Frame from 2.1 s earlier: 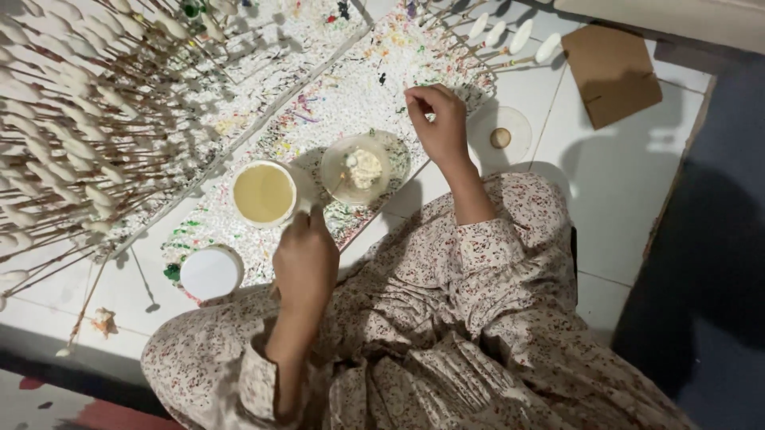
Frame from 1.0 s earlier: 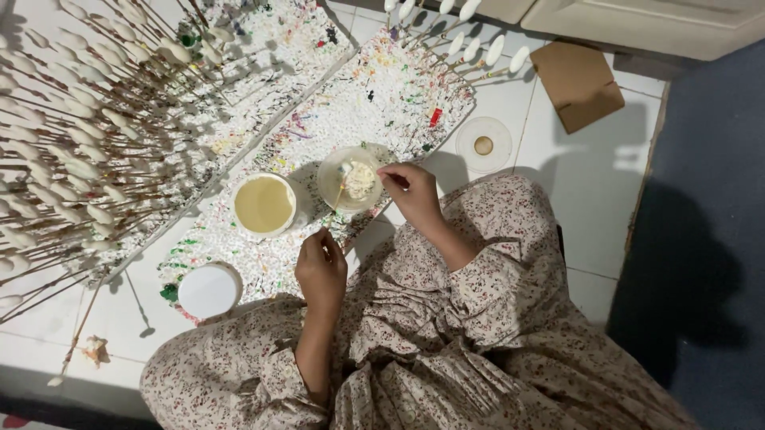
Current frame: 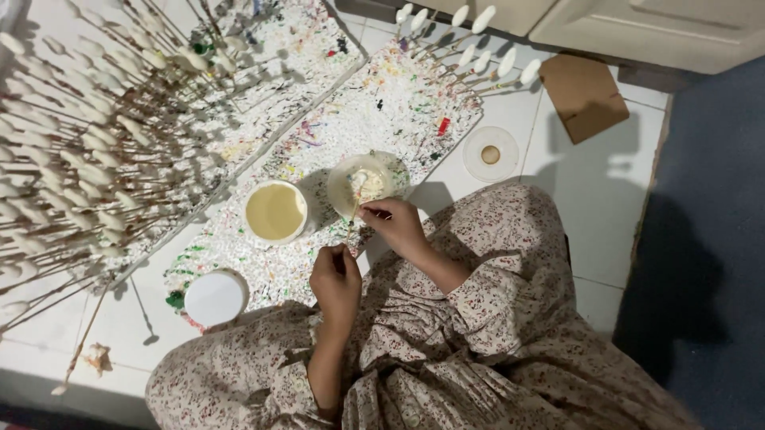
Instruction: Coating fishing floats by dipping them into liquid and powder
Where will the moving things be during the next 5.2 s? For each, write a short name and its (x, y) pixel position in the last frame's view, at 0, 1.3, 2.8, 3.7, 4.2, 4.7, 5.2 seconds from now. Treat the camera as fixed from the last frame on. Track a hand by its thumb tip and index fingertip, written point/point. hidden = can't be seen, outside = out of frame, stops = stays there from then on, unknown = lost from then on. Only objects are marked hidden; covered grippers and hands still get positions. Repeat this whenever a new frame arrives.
white-tipped fishing float: (357, 205) (438, 60) (397, 15) (386, 27) stops
white-tipped fishing float: hidden hidden hidden hidden (228, 62) (234, 52) (325, 107)
left hand: (345, 252)/(345, 251) (337, 260)/(341, 257) (345, 267)/(343, 259) (328, 266)/(329, 260) (225, 275)/(226, 276) (228, 269)/(230, 269) (220, 265)/(215, 259)
right hand: (366, 211)/(365, 206) (417, 82)/(415, 91) (388, 22)/(391, 12) (390, 77)/(384, 67) (251, 69)/(236, 65) (219, 39)/(212, 40) (312, 95)/(313, 102)

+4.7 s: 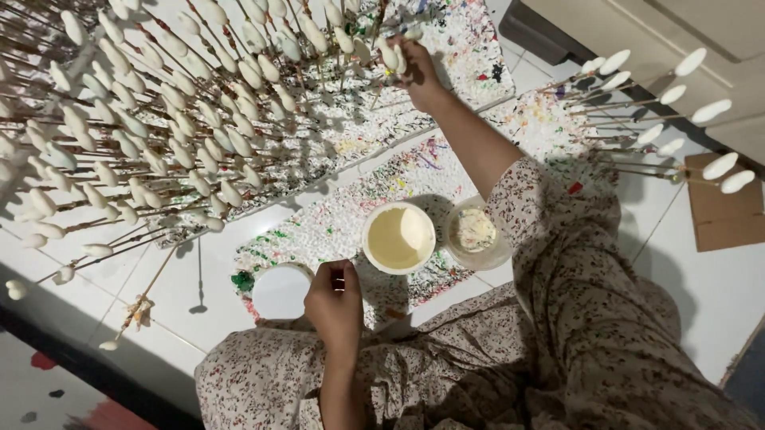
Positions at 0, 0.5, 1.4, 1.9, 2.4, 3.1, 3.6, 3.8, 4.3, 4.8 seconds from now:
white-tipped fishing float: (404, 55) (517, 149) (437, 266) (409, 237) (403, 240) (392, 245) (389, 253) (383, 256) (373, 269) (374, 277)
left hand: (348, 269)/(347, 270) (363, 273)/(362, 265) (420, 270)/(431, 257) (380, 239)/(384, 245) (398, 231)/(402, 232) (362, 261)/(367, 264) (363, 274)/(364, 276) (360, 280)/(363, 278) (352, 297)/(361, 285) (355, 306)/(361, 292)
right hand: (397, 40)/(385, 37) (504, 132)/(500, 138) (492, 267)/(492, 249) (527, 231)/(528, 223) (528, 231)/(529, 223) (525, 230)/(525, 222) (518, 231)/(517, 223) stops

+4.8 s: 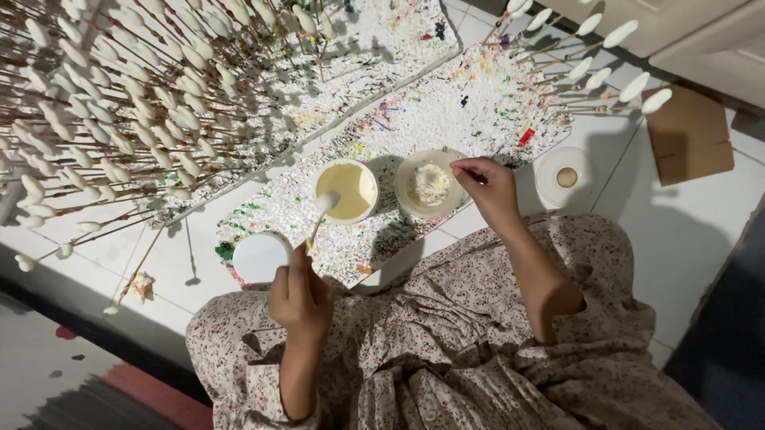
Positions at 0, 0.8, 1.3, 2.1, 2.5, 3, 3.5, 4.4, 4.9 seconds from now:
white-tipped fishing float: (316, 229) (315, 224) (324, 218) (324, 221) (327, 221) (331, 223) (324, 233) (374, 269) hidden
left hand: (302, 258)/(304, 243) (301, 257)/(304, 245) (310, 253)/(315, 239) (309, 253)/(316, 240) (312, 247)/(314, 236) (310, 243)/(315, 235) (303, 247)/(309, 240) (347, 278)/(359, 285) (415, 224)/(422, 231)
right hand: (455, 173)/(456, 164) (454, 174)/(455, 166) (454, 174)/(454, 165) (455, 172)/(455, 165) (456, 175)/(455, 166) (455, 174)/(455, 166) (457, 174)/(455, 167) (458, 173)/(457, 164) (490, 149)/(492, 144)

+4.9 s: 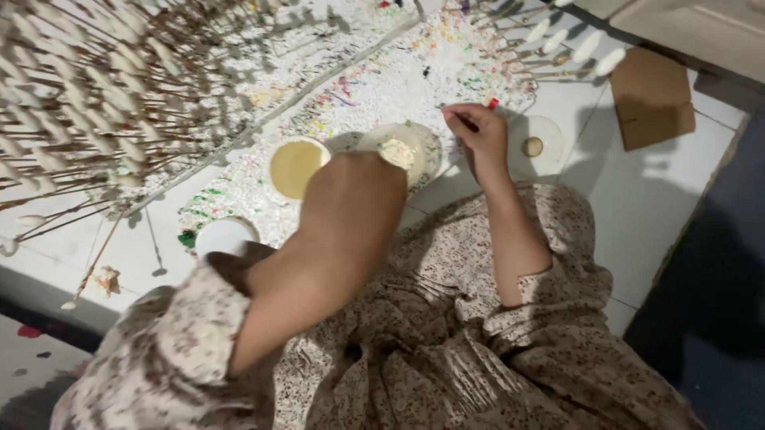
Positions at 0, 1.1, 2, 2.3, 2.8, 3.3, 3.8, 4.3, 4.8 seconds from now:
white-tipped fishing float: hidden hidden (367, 173) (375, 183) (376, 185) (377, 185) (376, 185) (373, 188) (391, 218)
left hand: (360, 196)/(369, 202) (400, 162)/(395, 164) (350, 194)/(357, 187) (369, 205)/(365, 195) (368, 207)/(367, 199) (369, 206)/(368, 200) (368, 206)/(368, 198) (366, 208)/(365, 197) (390, 226)/(390, 220)

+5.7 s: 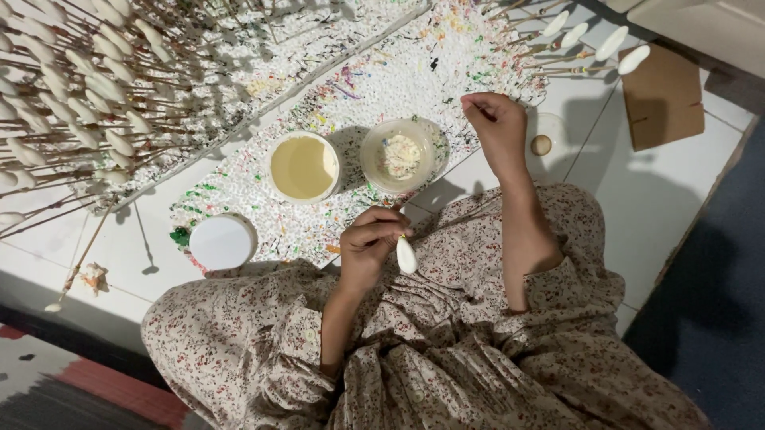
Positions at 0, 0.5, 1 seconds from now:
white-tipped fishing float: (402, 235) (406, 244) (416, 224)
left hand: (404, 232)/(406, 230) (406, 234)/(408, 234) (413, 215)/(416, 213)
right hand: (466, 107)/(462, 100) (466, 109)/(464, 102) (483, 223)/(458, 192)

